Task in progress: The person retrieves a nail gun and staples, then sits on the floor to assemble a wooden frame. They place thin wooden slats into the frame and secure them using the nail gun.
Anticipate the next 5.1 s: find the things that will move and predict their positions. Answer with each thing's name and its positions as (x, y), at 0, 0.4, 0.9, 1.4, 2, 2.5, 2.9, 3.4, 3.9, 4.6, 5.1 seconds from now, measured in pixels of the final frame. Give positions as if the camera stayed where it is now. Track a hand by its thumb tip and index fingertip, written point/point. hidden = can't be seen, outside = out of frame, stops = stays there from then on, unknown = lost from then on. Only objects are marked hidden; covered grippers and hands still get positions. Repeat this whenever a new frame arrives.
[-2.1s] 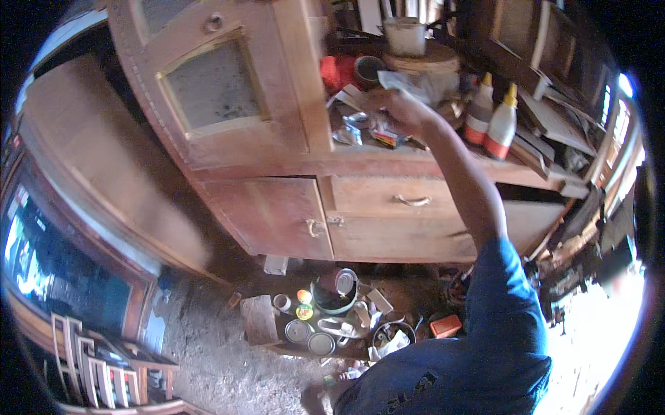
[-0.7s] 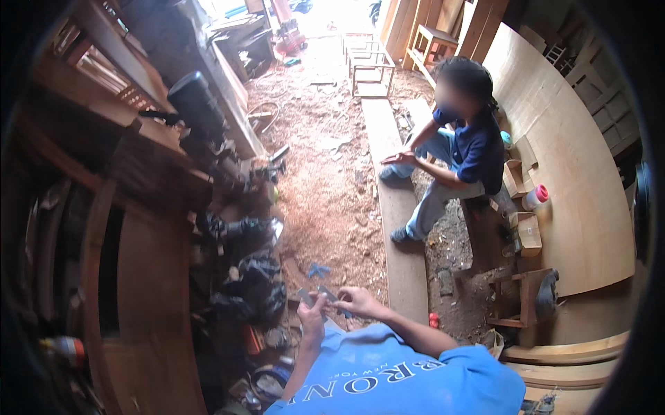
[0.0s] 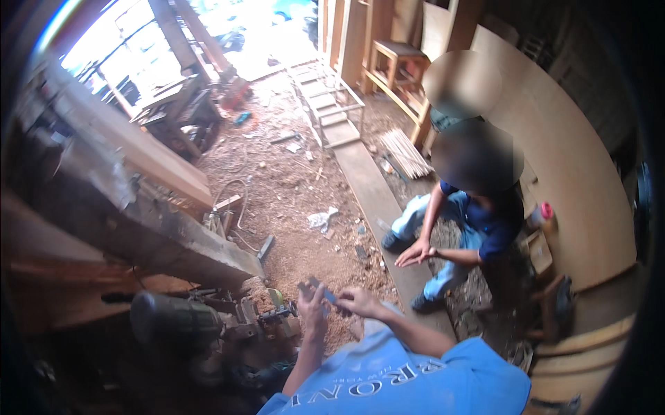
strips of metal staples: (322, 292) (289, 216) (272, 164) (309, 103) (368, 116) (368, 116) (367, 116) (367, 116) (368, 113) (328, 98) (251, 112)
bundle of thin wooden slats: (406, 151) (406, 151) (406, 151) (406, 151) (406, 151) (403, 148) (402, 148) (402, 146) (402, 144) (386, 121) (308, 87)
left hand: (320, 286)/(314, 283) (289, 213)/(290, 215) (273, 179)/(274, 184) (304, 120)/(304, 123) (344, 137)/(345, 140) (345, 133)/(345, 136) (346, 134)/(346, 137) (345, 135)/(345, 138) (346, 131)/(346, 134) (324, 120)/(325, 122) (254, 125)/(255, 127)
right hand: (338, 304)/(336, 306) (321, 224)/(323, 227) (372, 199)/(372, 203) (374, 168)/(375, 170) (406, 164)/(417, 154) (408, 163)/(417, 155) (408, 164)/(414, 157) (408, 164)/(414, 156) (408, 161)/(414, 156) (392, 143)/(398, 144) (316, 106)/(322, 103)

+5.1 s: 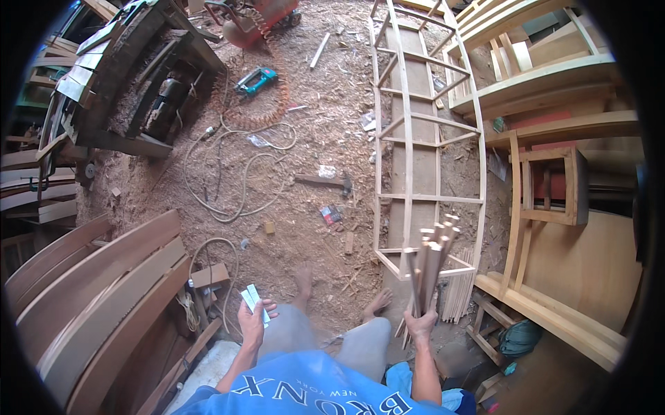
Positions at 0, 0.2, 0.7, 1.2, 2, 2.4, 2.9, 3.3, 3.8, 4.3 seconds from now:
strips of metal staples: (255, 303) (238, 270) (288, 152) (343, 145) (337, 147) stops
bundle of thin wooden slats: (428, 275) (376, 250) (365, 202) (361, 143) (361, 149) stops
left hand: (260, 300)/(260, 296) (243, 267)/(245, 264) (293, 155)/(291, 158) (345, 144)/(346, 146) (258, 105)/(258, 109) (233, 80)/(238, 83) outside outside outside outside
right hand: (408, 310)/(423, 296) (375, 294)/(392, 275) (356, 229)/(372, 225) (356, 154)/(368, 152) (341, 139)/(347, 143) (346, 23)/(354, 28) outside outside outside outside

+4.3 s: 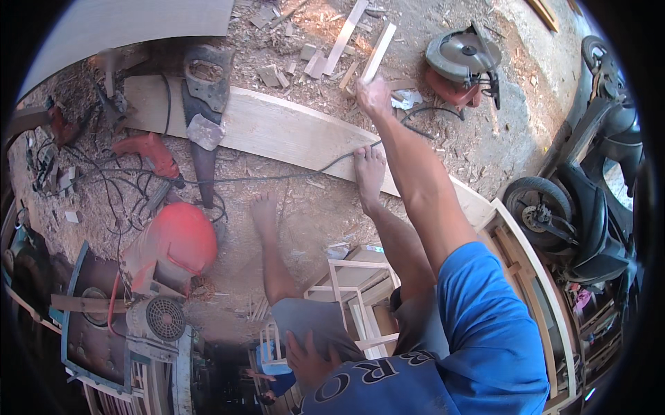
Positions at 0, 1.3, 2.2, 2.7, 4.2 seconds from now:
short flat wooden stick: (377, 55) (223, 370) (187, 361) (210, 372) (267, 334)
left hand: (330, 349)/(309, 334) (268, 372)/(270, 360) (220, 377)/(220, 371) (227, 379)/(226, 374) (227, 308)/(228, 306)
right hand: (360, 79)/(371, 82) (219, 368)/(217, 356) (183, 354)/(179, 349) (204, 366)/(200, 363) (263, 325)/(268, 324)

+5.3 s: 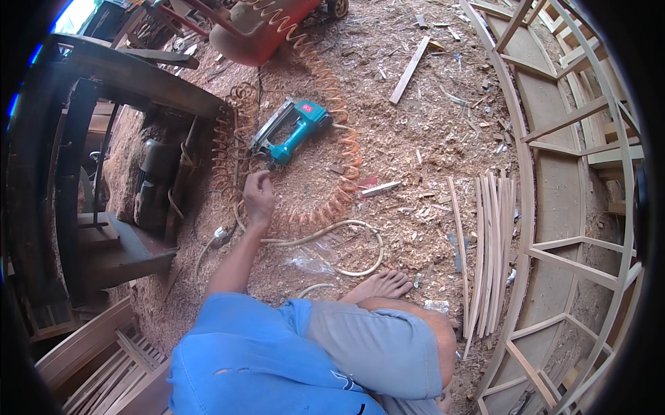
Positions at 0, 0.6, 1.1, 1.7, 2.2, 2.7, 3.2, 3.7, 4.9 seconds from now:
short flat wooden stick: (530, 373) (518, 352) (527, 367) hidden hidden hidden hidden hidden hidden
teal pneumatic nail gun: (292, 131) (303, 120) (367, 162) (470, 355) (427, 393) (419, 387) (416, 398) outside (419, 411)
left hand: (268, 181)/(267, 175) (310, 141)/(304, 138) (369, 204)/(365, 182) (446, 366)/(456, 359) (431, 367)/(450, 380) (427, 362)/(446, 365) (423, 354)/(442, 354) (495, 411)/outside (424, 395)/(426, 395)
right hand: (439, 381)/(444, 376) (495, 332)/(501, 323) (469, 323)/(475, 312) (466, 354)/(472, 338) (429, 395)/(428, 393) (421, 392)/(417, 390) (415, 403)/(411, 400) outside (420, 414)/(416, 413)

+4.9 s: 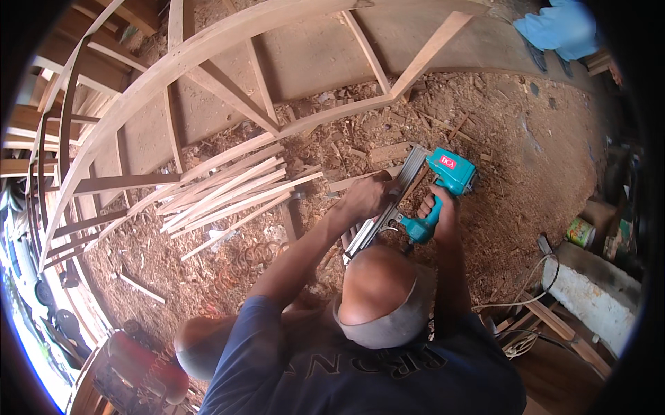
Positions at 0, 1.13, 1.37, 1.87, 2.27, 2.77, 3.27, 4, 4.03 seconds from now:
teal pneumatic nail gun: (424, 195) (372, 153) (420, 151) (455, 158) (449, 147) stops
left hand: (395, 200)/(397, 194) (373, 156)/(390, 156) (367, 151)/(373, 153) (341, 147)/(348, 143) (322, 164)/(329, 151) (278, 414)/(283, 390) outside outside outside
right hand: (433, 187)/(433, 193) (364, 186)/(395, 146) (406, 169)/(419, 159) (477, 155)/(462, 160) (456, 175)/(459, 176) (497, 226)/(491, 219) (42, 212)/(86, 166) outside outside

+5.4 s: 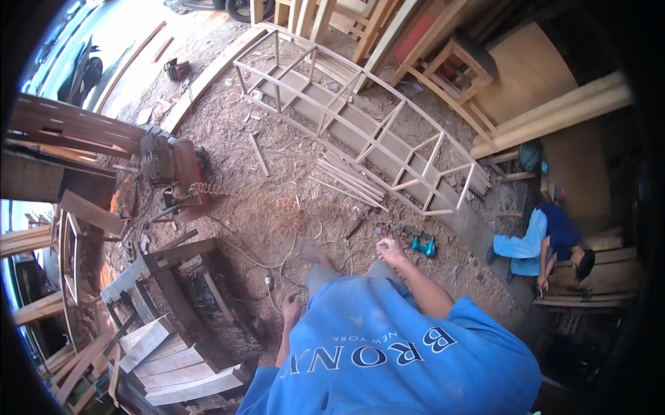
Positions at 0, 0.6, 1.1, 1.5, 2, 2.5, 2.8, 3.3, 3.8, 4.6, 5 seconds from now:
black pencil: hidden hidden hidden hidden hidden hidden (198, 75) (198, 75) (198, 79) (177, 103) (160, 124)
left hand: (296, 296)/(293, 294) (331, 304)/(328, 302) (320, 284)/(320, 282) (291, 275)/(289, 272) (268, 224)/(269, 224) (207, 125)/(207, 131) (186, 110)/(190, 120) (193, 89)/(197, 103) (212, 54)/(212, 70) (199, 70)/(202, 77) (243, 108)/(245, 111)
right hand: (377, 247)/(376, 249) (424, 304)/(421, 305) (409, 273)/(408, 274) (376, 201)/(374, 205) (323, 142)/(327, 145) (271, 77)/(272, 80) (238, 76)/(241, 78) (196, 55)/(200, 57) (201, 75)/(203, 77) (153, 68)/(153, 69) (162, 110)/(162, 118)

